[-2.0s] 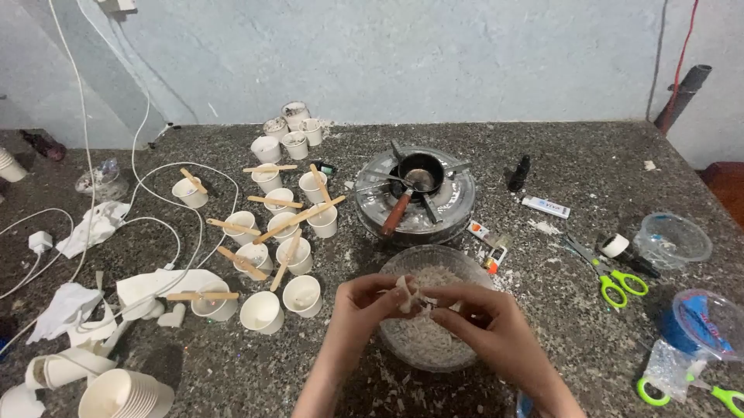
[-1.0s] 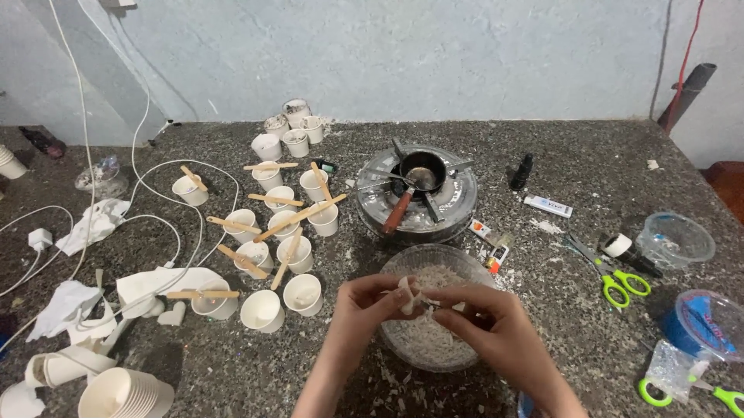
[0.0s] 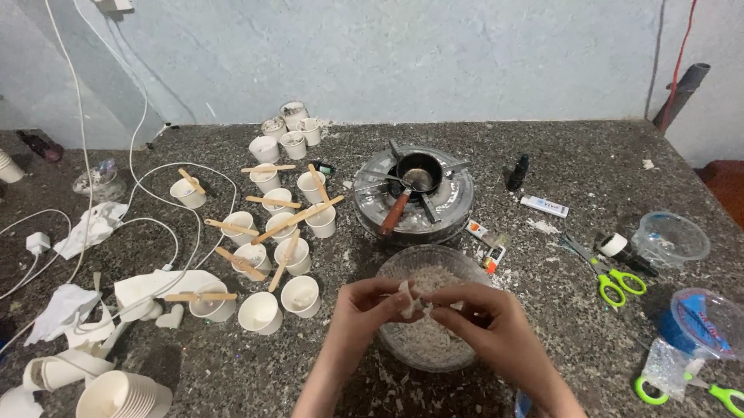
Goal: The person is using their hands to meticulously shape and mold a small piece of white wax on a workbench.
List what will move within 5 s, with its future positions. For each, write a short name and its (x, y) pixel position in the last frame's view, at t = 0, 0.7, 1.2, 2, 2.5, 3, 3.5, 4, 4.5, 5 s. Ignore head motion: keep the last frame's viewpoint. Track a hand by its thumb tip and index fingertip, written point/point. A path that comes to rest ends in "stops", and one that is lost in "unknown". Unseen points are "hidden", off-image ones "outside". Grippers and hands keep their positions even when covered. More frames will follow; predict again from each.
small white wax piece: (407, 298) (398, 282) (410, 282) (411, 295) (411, 294) (411, 295) (412, 294) (412, 294) (411, 285) (409, 288)
small metal blade: (425, 304) (438, 280) (427, 292) (427, 294) (427, 295) (428, 295) (434, 302) (431, 296) (435, 277) (426, 296)
left hand: (410, 297)/(418, 292) (407, 296)/(395, 285) (409, 292)/(412, 282) (414, 294)/(406, 276) (416, 296)/(406, 279) (416, 295)/(408, 281) (415, 297)/(406, 283) (413, 292)/(407, 278) stops
right hand: (431, 311)/(419, 302) (453, 283)/(435, 316) (432, 303)/(420, 276) (433, 305)/(423, 288) (434, 305)/(425, 286) (432, 310)/(420, 289) (432, 314)/(419, 288) (433, 305)/(419, 287) (445, 291)/(430, 274) (430, 307)/(425, 300)

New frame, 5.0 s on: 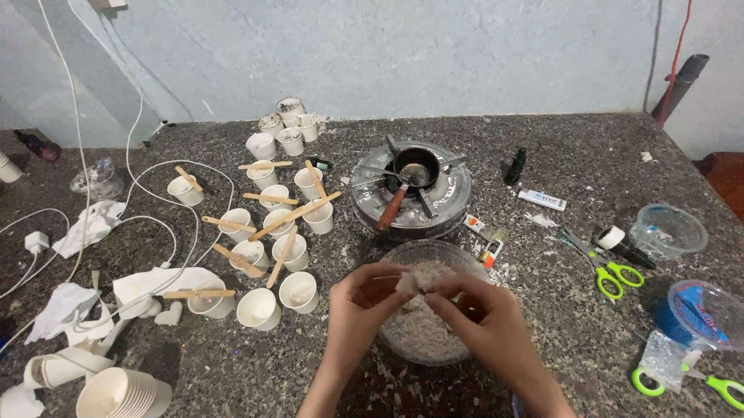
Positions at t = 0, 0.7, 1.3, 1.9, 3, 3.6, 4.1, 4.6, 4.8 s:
small white wax piece: (407, 283) (417, 297) (419, 290) (399, 273) (410, 283) (407, 280) (406, 276) (408, 284) (412, 288)
small metal blade: (423, 291) (435, 304) (440, 288) (442, 270) (424, 286) (421, 289) (438, 274) (425, 296) (423, 296)
left hand: (412, 293)/(408, 271) (421, 302)/(417, 293) (416, 295)/(412, 289) (411, 293)/(402, 262) (417, 300)/(417, 270) (413, 297)/(413, 268) (410, 295)/(408, 266) (414, 294)/(413, 276) (414, 300)/(414, 279)
right hand: (428, 302)/(423, 295) (437, 299)/(425, 284) (442, 298)/(438, 276) (444, 287)/(433, 264) (432, 297)/(423, 288) (426, 302)/(416, 290) (442, 282)/(426, 275) (428, 300)/(416, 267) (426, 307)/(416, 278)

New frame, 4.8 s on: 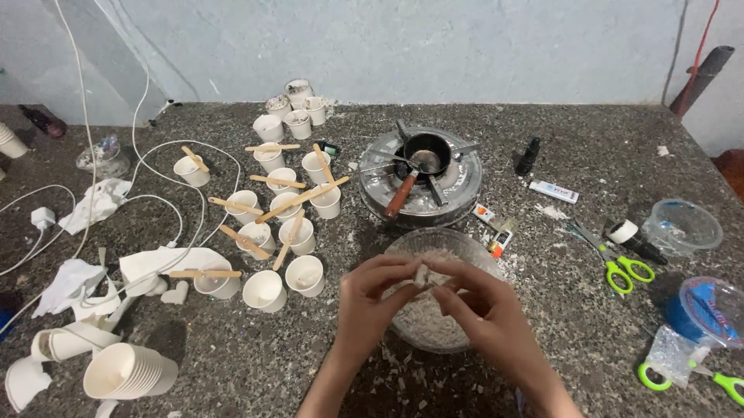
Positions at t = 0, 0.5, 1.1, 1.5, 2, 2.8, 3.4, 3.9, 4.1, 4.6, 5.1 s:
small metal blade: (431, 283) (432, 284) (434, 281) (434, 288) (441, 265) (432, 272) stops
right hand: (434, 294)/(425, 265) (436, 294)/(423, 272) (437, 290)/(424, 270) (436, 294)/(423, 274) (446, 280)/(436, 261) (439, 286)/(434, 270) (434, 285)/(429, 265) (434, 290)/(427, 264) (438, 287)/(427, 270) stops

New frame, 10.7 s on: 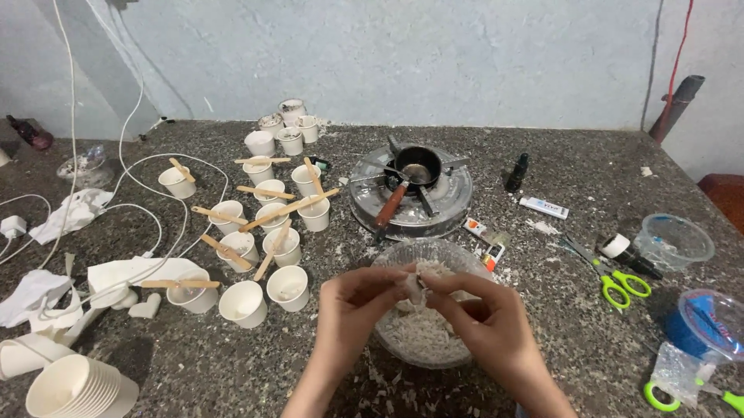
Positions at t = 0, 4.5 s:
right hand: (431, 300)/(421, 284) (456, 339)/(467, 357)

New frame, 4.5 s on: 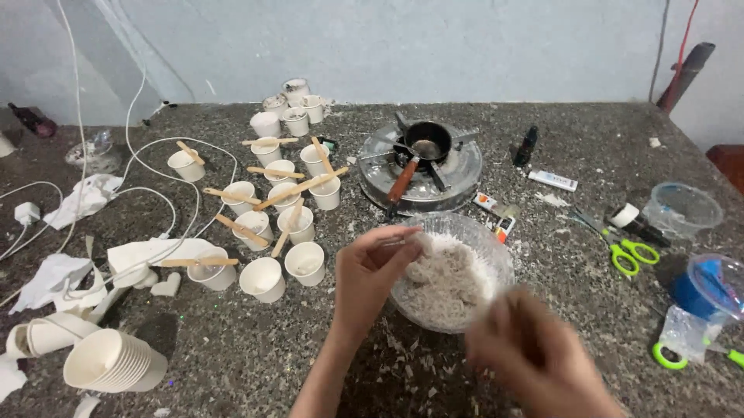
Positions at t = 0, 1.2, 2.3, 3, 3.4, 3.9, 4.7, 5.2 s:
small metal blade: hidden (436, 252) (438, 256) (442, 255) (439, 253) (438, 246) (443, 237) hidden
left hand: (417, 246)/(420, 234) (429, 265)/(429, 228) (429, 269)/(423, 226) (430, 269)/(427, 233) (430, 271)/(429, 233) (432, 271)/(428, 232) (425, 258)/(426, 245) (437, 268)/(435, 251)
right hand: (472, 299)/(482, 316) (444, 262)/(432, 232) (446, 261)/(430, 232) (449, 259)/(431, 236) (445, 261)/(431, 240) (447, 254)/(435, 235) (456, 249)/(442, 237) (448, 272)/(454, 267)

